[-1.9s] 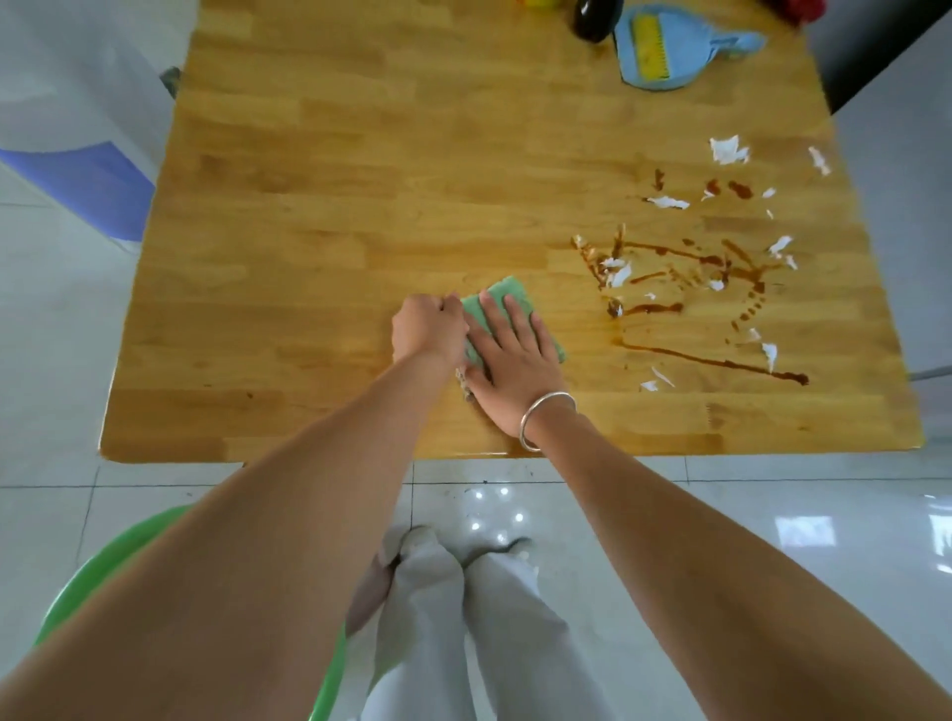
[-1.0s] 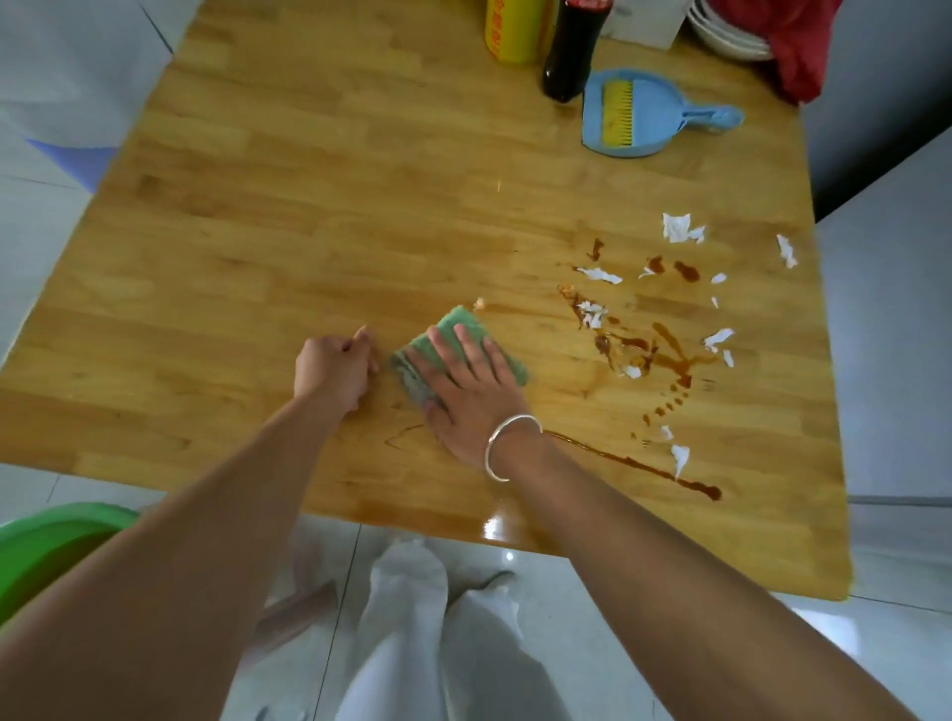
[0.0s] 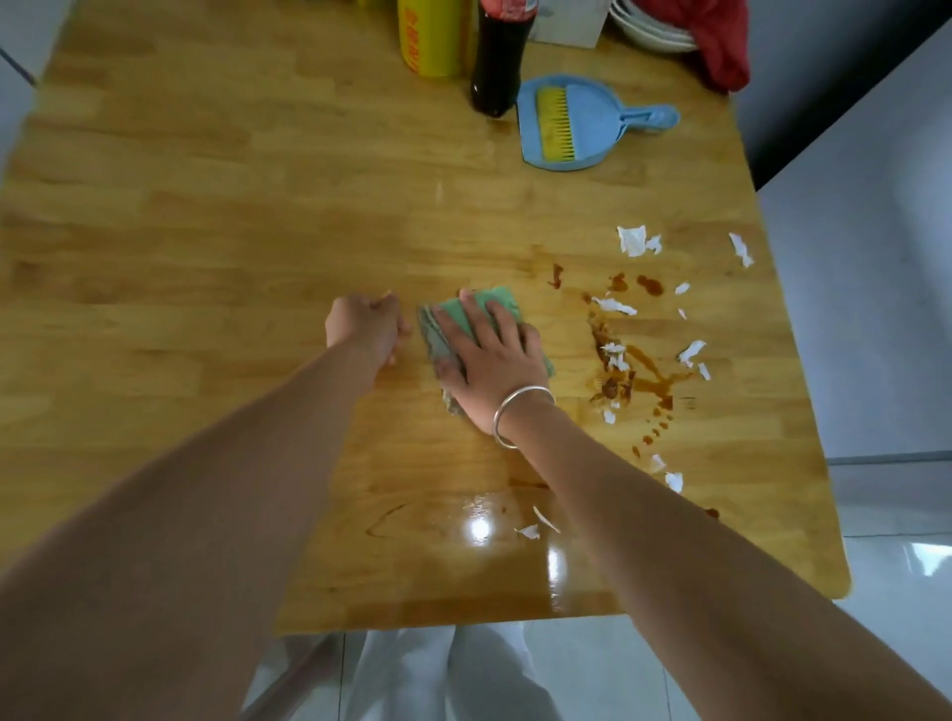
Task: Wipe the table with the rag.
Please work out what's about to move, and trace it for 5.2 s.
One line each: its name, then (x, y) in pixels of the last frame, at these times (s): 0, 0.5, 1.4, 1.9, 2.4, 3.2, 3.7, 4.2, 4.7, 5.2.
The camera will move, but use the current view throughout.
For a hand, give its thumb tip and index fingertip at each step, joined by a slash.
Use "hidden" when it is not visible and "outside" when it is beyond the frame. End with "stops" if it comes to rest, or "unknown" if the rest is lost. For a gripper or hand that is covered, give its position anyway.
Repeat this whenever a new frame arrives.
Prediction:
green cleaning rag: (479, 336) (575, 280) (630, 251) (516, 258) (450, 378) (519, 484) (457, 526) (554, 446) (534, 533) (614, 469)
white paper scraps: (647, 324) (661, 297) (678, 301) (658, 330) (658, 330) (658, 330) (658, 330) (658, 330) (658, 330) (662, 352)
left hand: (391, 289)/(408, 326) (461, 269)/(474, 303) (462, 274)/(467, 306) (451, 274)/(464, 304) (381, 364)/(393, 396) (327, 467)/(343, 506) (333, 459)/(345, 502) (414, 462)/(429, 509) stops
right hand: (446, 350)/(441, 299) (541, 278)/(568, 240) (600, 234)/(633, 207) (484, 264)/(479, 219) (410, 393)/(414, 337) (483, 508)/(486, 445) (427, 568)/(404, 509) (526, 473)/(514, 412) (507, 578)/(487, 509) (580, 489)/(581, 423)

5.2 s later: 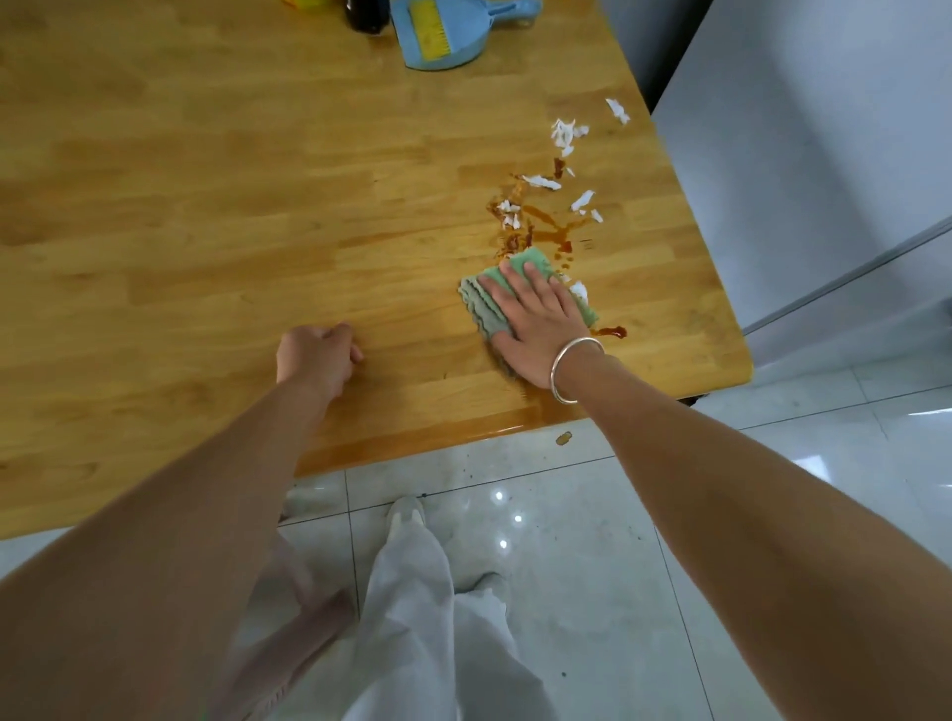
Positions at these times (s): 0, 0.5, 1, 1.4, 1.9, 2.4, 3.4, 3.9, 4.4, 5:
green cleaning rag: (522, 302) (504, 344) (546, 352) (537, 294) (573, 355) (616, 318) (556, 229) (579, 269) (640, 214) (633, 119)
white paper scraps: (550, 196) (553, 193) (553, 193) (552, 191) (551, 190) (551, 190) (547, 171) (551, 181) stops
left hand: (342, 324)/(359, 357) (350, 320)/(372, 355) (407, 300)/(421, 341) (409, 306)/(424, 339) (411, 304)/(422, 340) (408, 302)/(422, 339) (417, 205)/(418, 238) (418, 208)/(418, 242) (436, 167)/(447, 188) (435, 156)/(448, 177)
right hand: (496, 325)/(486, 268) (486, 373)/(466, 316) (527, 385)/(517, 325) (509, 331)/(507, 267) (565, 376)/(559, 322) (588, 319)/(616, 275) (516, 223)/(566, 198) (555, 269)/(610, 248) (621, 215)/(662, 191) (647, 111)/(645, 91)

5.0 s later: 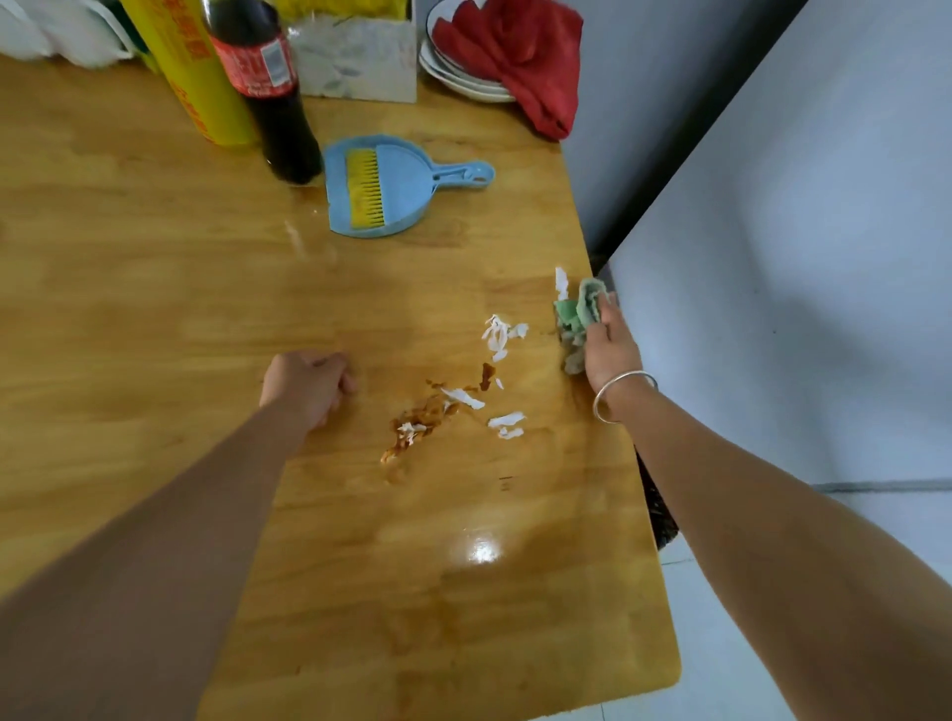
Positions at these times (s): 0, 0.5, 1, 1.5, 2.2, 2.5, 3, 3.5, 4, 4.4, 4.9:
green cleaning rag: (582, 320) (547, 305) (492, 362) (528, 310) (435, 354) (456, 307) (403, 331) (357, 351) (324, 340) (271, 396) (275, 437)
white paper scraps: (479, 384) (474, 385) (465, 411) (464, 408) (448, 424) (437, 431) stops
left hand: (344, 353)/(352, 387) (346, 352)/(351, 389) (344, 355)/(350, 389) (342, 357)/(349, 390) (345, 353)/(351, 390) (343, 352)/(351, 390) (336, 357)/(343, 394) (292, 355)/(301, 403) (269, 372)/(278, 420) (212, 386)/(228, 431) (205, 409)/(222, 453)
right hand: (595, 319)/(598, 289) (544, 319)/(531, 274) (514, 378)/(474, 344) (525, 328)/(505, 282) (461, 375)/(407, 337) (461, 327)/(422, 287) (433, 349)/(377, 320) (346, 376)/(299, 352) (329, 361)/(286, 325) (238, 434)/(236, 384) (260, 484)/(247, 424)

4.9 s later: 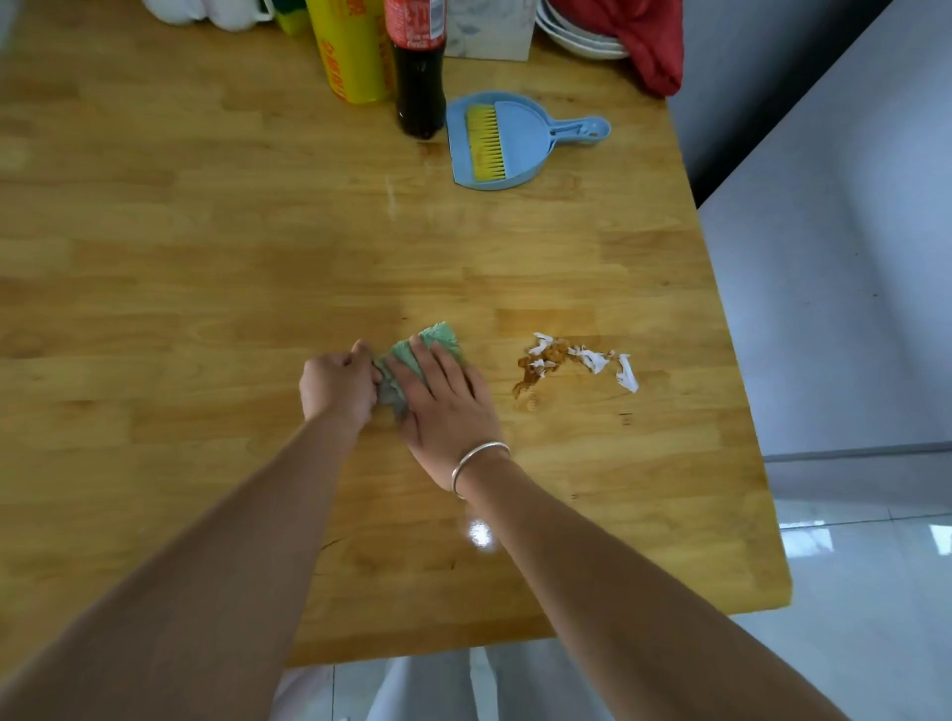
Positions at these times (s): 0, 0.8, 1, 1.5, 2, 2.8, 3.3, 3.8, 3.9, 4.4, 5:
green cleaning rag: (421, 367) (562, 334) (519, 345) (582, 341) (566, 376) (683, 355) (611, 360) (542, 419) (540, 443) (660, 532) (539, 525)
white paper scraps: (580, 361) (627, 359) (619, 356) (644, 354) (654, 353) (640, 348) (647, 352) stops
left hand: (360, 340)/(379, 378) (405, 335)/(424, 374) (429, 335)/(450, 370) (427, 339)/(450, 371) (430, 341)/(452, 369) (506, 336)/(525, 375) (508, 340)/(520, 378) (474, 385)/(483, 428) (471, 398)/(483, 439) (485, 467)/(498, 514) (477, 484)/(485, 535)
right hand: (410, 408)/(396, 355) (539, 357)/(554, 302) (492, 374)/(497, 313) (559, 364)/(569, 309) (552, 396)/(530, 352) (712, 346)/(699, 320) (626, 386)/(608, 347) (515, 435)/(504, 388) (508, 463)/(499, 414) (627, 558)/(635, 495) (508, 557)/(497, 500)

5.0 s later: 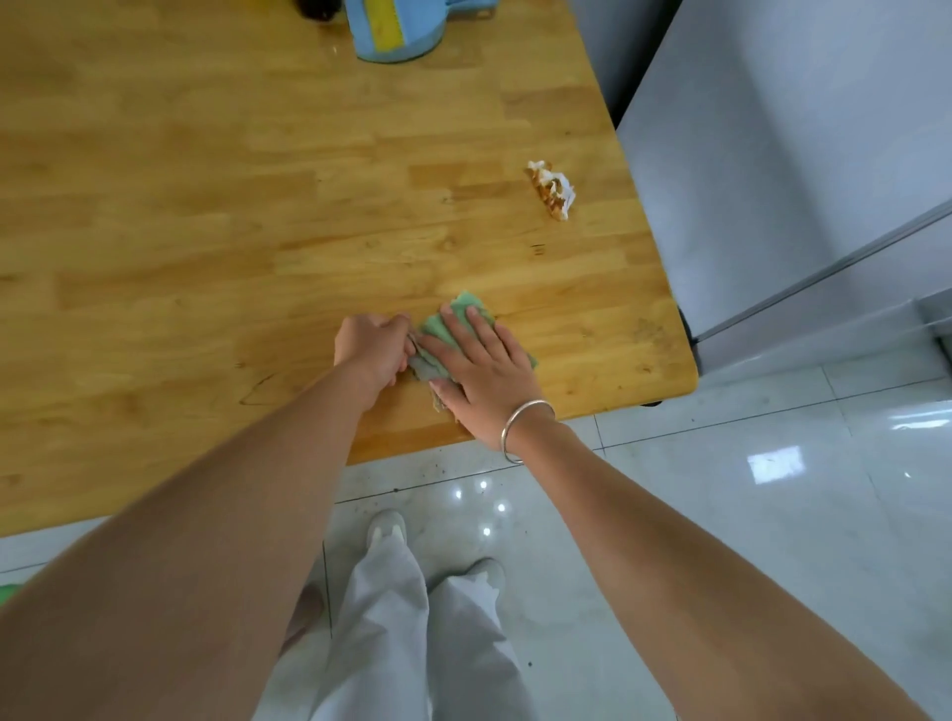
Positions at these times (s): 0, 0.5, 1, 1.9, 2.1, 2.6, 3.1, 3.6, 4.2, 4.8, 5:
green cleaning rag: (464, 342) (605, 312) (476, 269) (563, 339) (592, 362) (648, 316) (597, 334) (689, 288) (642, 279) (655, 165) (613, 165)
left hand: (403, 312)/(413, 351) (403, 310)/(415, 349) (381, 227)/(397, 270) (495, 273)/(505, 312) (493, 273)/(506, 312) (495, 274)/(504, 313) (495, 270)/(503, 309) (495, 272)/(502, 310) (495, 273)/(503, 311) (488, 210)/(495, 247) (471, 206)/(477, 240)
right hand: (438, 372)/(423, 324) (572, 313)/(591, 272) (451, 292)/(439, 248) (533, 365)/(528, 323) (577, 391)/(564, 348) (630, 333)/(632, 292) (586, 371)/(576, 323) (696, 289)/(711, 274) (622, 288)/(634, 252) (658, 159)/(675, 143) (618, 156)/(621, 134)

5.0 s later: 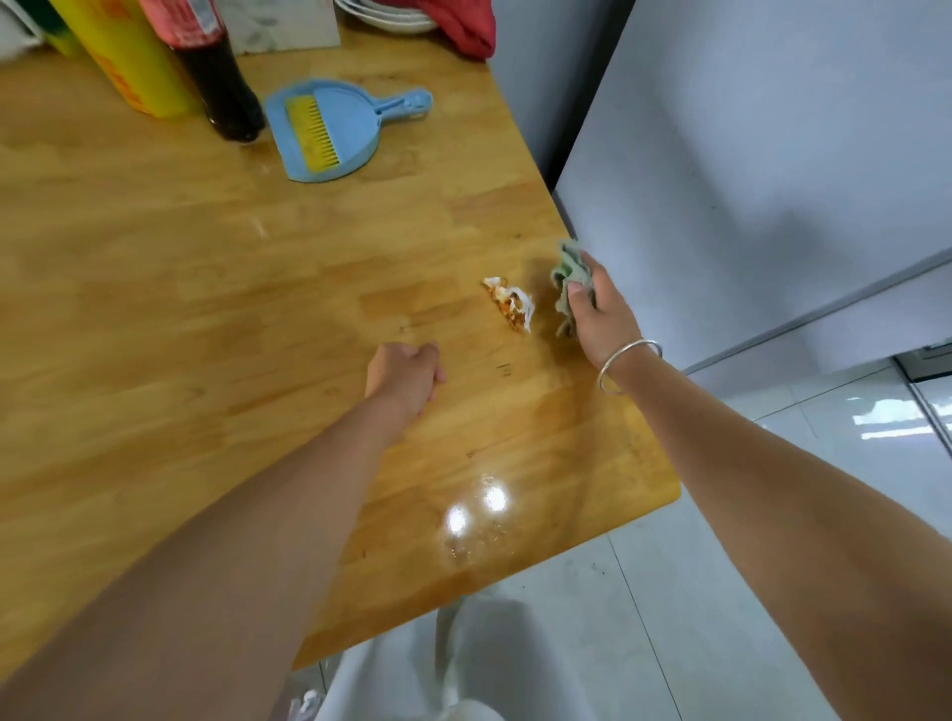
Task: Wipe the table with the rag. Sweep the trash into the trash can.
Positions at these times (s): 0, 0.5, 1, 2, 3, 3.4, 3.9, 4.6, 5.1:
green cleaning rag: (571, 282) (507, 288) (493, 298) (590, 272) (510, 297) (529, 262) (657, 306) (747, 365) (695, 372)
left hand: (431, 339)/(443, 379) (428, 338)/(445, 374) (427, 337)/(444, 374) (452, 308)/(472, 343) (441, 326)/(471, 353) (447, 321)/(470, 354) (476, 309)/(504, 340) (728, 367)/(710, 354) (670, 374)/(667, 360)
right hand: (576, 278)/(575, 249) (508, 276)/(494, 271) (500, 317)/(479, 294) (563, 265)/(567, 254) (509, 305)/(499, 279) (531, 262)/(531, 236) (649, 289)/(651, 284) (751, 345)/(742, 352) (716, 374)/(688, 364)

